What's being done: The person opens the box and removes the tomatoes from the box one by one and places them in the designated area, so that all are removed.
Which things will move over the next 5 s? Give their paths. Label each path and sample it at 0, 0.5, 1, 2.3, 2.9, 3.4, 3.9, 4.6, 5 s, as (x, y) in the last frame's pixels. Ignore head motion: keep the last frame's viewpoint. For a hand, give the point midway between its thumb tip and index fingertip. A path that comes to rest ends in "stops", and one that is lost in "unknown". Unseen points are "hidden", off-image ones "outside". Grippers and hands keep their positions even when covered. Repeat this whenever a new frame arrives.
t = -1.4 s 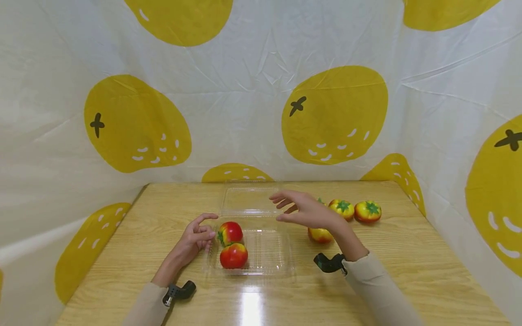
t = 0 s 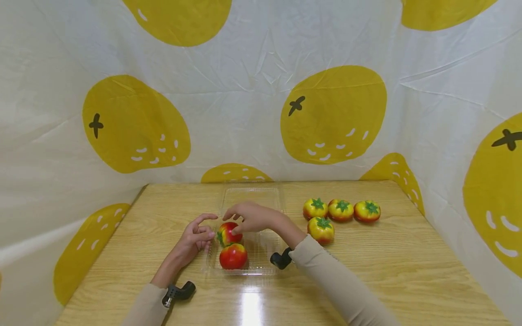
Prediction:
red and yellow tomato: (229, 234) (230, 234) (229, 234) (231, 226) (236, 220) (243, 216) (254, 214) (268, 216) (274, 217)
right hand: (232, 229) (234, 234) (232, 236) (233, 228) (240, 222) (247, 218) (260, 216) (274, 217) (282, 219)

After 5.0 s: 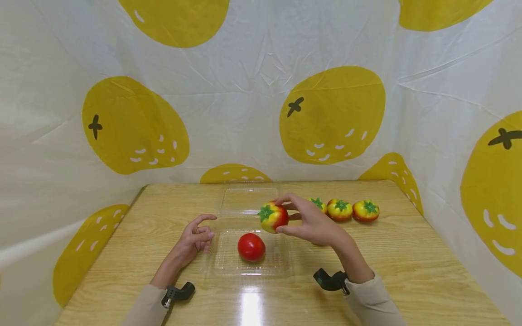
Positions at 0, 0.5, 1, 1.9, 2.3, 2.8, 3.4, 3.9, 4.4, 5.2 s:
red and yellow tomato: (273, 217) (280, 219) (287, 216) (296, 213) (302, 212) (309, 211) (318, 210) (328, 209) (340, 211) (346, 221)
right hand: (281, 219) (288, 220) (295, 217) (304, 210) (309, 209) (315, 209) (325, 209) (335, 208) (348, 210) (353, 220)

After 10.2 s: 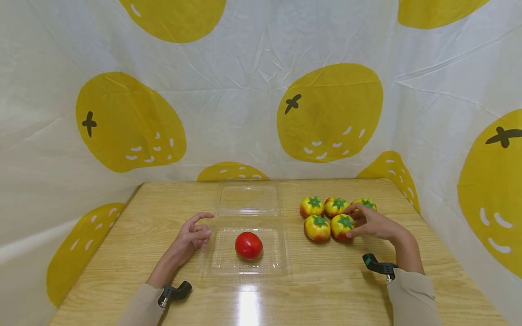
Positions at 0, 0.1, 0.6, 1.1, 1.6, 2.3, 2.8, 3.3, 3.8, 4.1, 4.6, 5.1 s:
right hand: (352, 224) (353, 224) (355, 215) (351, 204) (341, 199) (320, 204) (304, 210) (279, 218) (261, 224) (253, 227) (248, 235) (246, 242)

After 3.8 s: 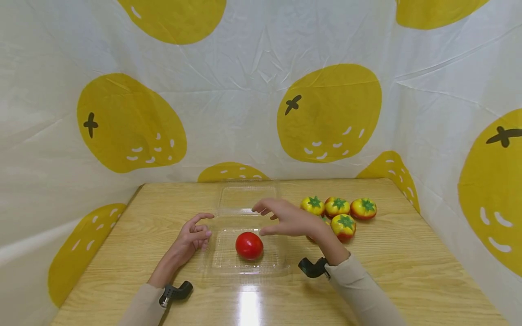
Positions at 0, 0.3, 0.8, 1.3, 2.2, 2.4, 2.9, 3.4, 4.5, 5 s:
red and yellow tomato: (250, 245) (250, 245) (250, 245) (250, 245) (244, 243) (243, 243) (242, 238) (244, 232) (252, 227) (257, 226)
right hand: (261, 224) (254, 227) (248, 235) (246, 242) (245, 246) (244, 246) (245, 242) (244, 239) (251, 232) (257, 229)

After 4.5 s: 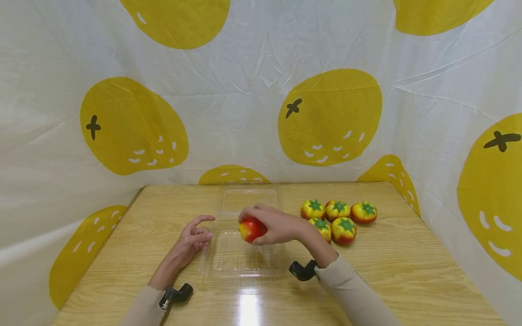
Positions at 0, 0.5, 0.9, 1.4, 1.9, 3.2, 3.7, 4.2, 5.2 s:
red and yellow tomato: (253, 230) (258, 228) (263, 225) (269, 223) (274, 226) (288, 220) (296, 217) (308, 211) (323, 206)
right hand: (252, 235) (258, 232) (266, 230) (271, 225) (276, 230) (290, 225) (298, 222) (310, 215) (327, 208)

